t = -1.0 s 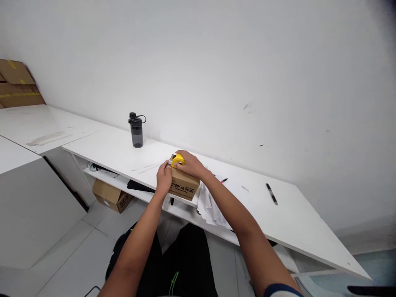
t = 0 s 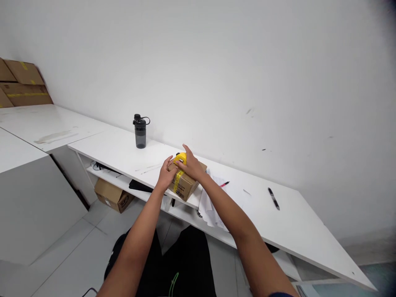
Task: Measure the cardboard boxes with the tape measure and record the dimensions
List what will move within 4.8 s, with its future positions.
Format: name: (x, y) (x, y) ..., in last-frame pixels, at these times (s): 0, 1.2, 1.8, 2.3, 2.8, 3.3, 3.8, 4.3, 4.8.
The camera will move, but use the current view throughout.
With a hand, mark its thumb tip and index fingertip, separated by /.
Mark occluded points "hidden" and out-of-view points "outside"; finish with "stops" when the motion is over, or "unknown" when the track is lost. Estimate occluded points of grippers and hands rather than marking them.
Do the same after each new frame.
small cardboard box with yellow tape: (186, 181) (187, 175) (186, 181) (182, 174) (175, 176) (177, 178) (179, 182) stops
yellow tape measure: (181, 158) (216, 175) (180, 158) (208, 156) (195, 163) (183, 157) (175, 157) stops
left hand: (178, 167)/(173, 156) (177, 166)/(174, 160) (177, 166)/(173, 159) (167, 176)/(160, 178) (158, 169)/(156, 170) (173, 167)/(168, 162) (174, 168)/(169, 158) stops
right hand: (178, 162)/(182, 144) (211, 179)/(221, 158) (177, 160)/(181, 143) (207, 152)/(219, 146) (192, 159)/(200, 154) (179, 154)/(189, 144) (171, 161)/(174, 145) stops

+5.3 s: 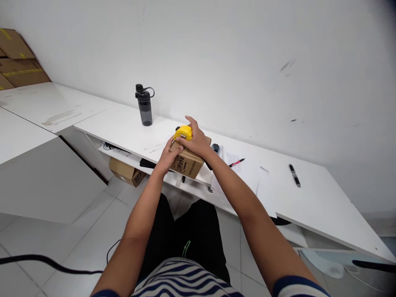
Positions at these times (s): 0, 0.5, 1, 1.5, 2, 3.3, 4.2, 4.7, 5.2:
yellow tape measure: (184, 133) (183, 133) (184, 133) (184, 133) (188, 135) (220, 147) (222, 145) (222, 141) (235, 150)
left hand: (182, 146)/(176, 135) (182, 146)/(177, 135) (182, 146)/(177, 135) (182, 147)/(179, 136) (182, 145)/(177, 135) (183, 144)/(179, 135) (180, 135)/(175, 132) (179, 136)/(174, 134) (182, 138)/(178, 135)
right hand: (178, 139)/(184, 117) (178, 139)/(183, 118) (178, 139)/(184, 117) (178, 138)/(186, 116) (183, 141)/(189, 120) (215, 153)/(218, 138) (216, 152)/(221, 138) (215, 149)/(221, 131) (226, 156)/(235, 139)

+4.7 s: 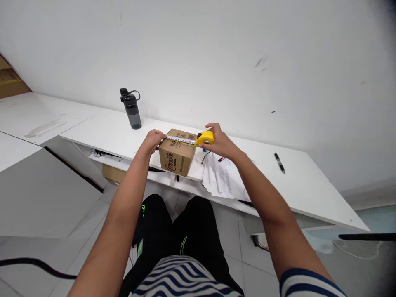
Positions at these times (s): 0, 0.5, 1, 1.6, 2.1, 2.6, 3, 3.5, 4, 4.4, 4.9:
small cardboard box with yellow tape: (178, 152) (179, 154) (179, 154) (179, 154) (178, 154) (176, 155) (168, 148) (168, 145) (177, 144) (173, 142) (173, 142)
yellow tape measure: (205, 138) (219, 144) (215, 144) (208, 142) (190, 135) (181, 126) (192, 132) (197, 150) (196, 154) (191, 164) (191, 164)
red pen: (222, 159) (222, 159) (222, 159) (222, 159) (222, 159) (222, 159) (222, 159) (222, 159) (222, 159) (224, 152) (247, 159)
right hand: (201, 146)/(205, 128) (212, 151)/(219, 135) (209, 152)/(216, 135) (202, 150)/(207, 134) (184, 142)/(187, 121) (174, 131)/(183, 109) (185, 136)/(199, 114) (191, 152)/(204, 133) (197, 151)/(198, 145) (232, 155)/(230, 152) (240, 152)/(236, 157)

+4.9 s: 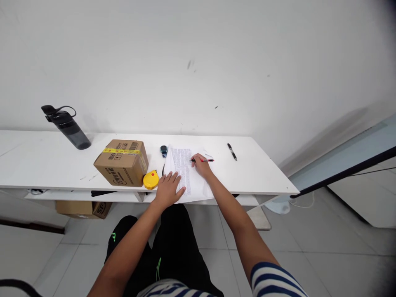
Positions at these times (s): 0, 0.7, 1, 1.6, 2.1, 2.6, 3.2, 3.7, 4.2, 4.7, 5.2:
red pen: (203, 161) (201, 161) (201, 160) (201, 161) (201, 160) (202, 161) (190, 159) stops
left hand: (184, 187)/(181, 177) (184, 188)/(182, 177) (184, 187)/(182, 177) (184, 188)/(182, 177) (183, 188)/(182, 177) (185, 189)/(183, 178) (157, 188)/(157, 178) stops
right hand: (195, 156)/(192, 161) (192, 159)/(197, 165) (192, 159)/(198, 165) (193, 159)/(198, 165) (194, 159)/(198, 165) (193, 158)/(195, 165) (198, 160)/(197, 153) stops

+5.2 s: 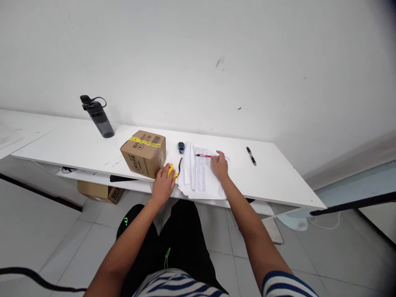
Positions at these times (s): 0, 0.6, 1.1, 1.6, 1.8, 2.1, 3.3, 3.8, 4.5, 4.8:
small cardboard box with yellow tape: (144, 153) (144, 153) (144, 153) (144, 153) (144, 153) (144, 153) (151, 167) (155, 167) (155, 161) (157, 161)
yellow tape measure: (171, 171) (171, 171) (171, 172) (170, 172) (170, 174) (171, 187) (139, 140) (142, 142) (175, 149) (178, 152)
red pen: (206, 156) (207, 156) (207, 156) (206, 157) (204, 156) (199, 162) stops
left hand: (174, 179)/(175, 170) (174, 179)/(175, 171) (174, 179)/(176, 171) (173, 178)/(174, 170) (174, 183)/(175, 172) (176, 191)/(178, 180) (134, 153)/(135, 151) (133, 155)/(134, 146) (134, 153)/(136, 146) (135, 153)/(137, 146)
right hand: (214, 157)/(216, 151) (214, 157)/(216, 151) (214, 157)/(216, 151) (214, 156)/(217, 151) (210, 158)/(211, 150) (174, 189)/(162, 176) (133, 143)/(141, 133) (136, 149)/(143, 137) (170, 157)/(176, 145) (172, 159)/(179, 149)

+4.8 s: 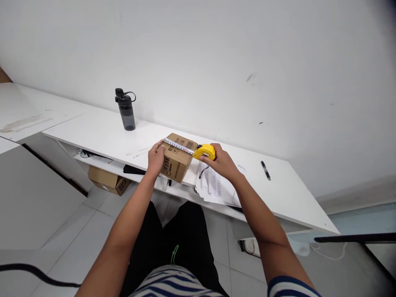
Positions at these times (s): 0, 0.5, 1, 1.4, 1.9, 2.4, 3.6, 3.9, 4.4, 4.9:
small cardboard box with yellow tape: (178, 158) (175, 161) (164, 156) (165, 158) (166, 159) (166, 157) (166, 155) (167, 159) (161, 154) (159, 161)
yellow tape measure: (205, 152) (183, 142) (162, 139) (163, 131) (159, 134) (171, 139) (188, 144) (164, 134) (185, 131) (161, 143)
right hand: (201, 158)/(206, 149) (178, 147)/(184, 138) (158, 143)/(163, 131) (160, 131)/(164, 121) (156, 136)/(156, 125) (169, 142)/(167, 133) (184, 147)/(183, 136) (160, 137)/(161, 124) (178, 136)/(185, 124) (157, 149)/(165, 132)

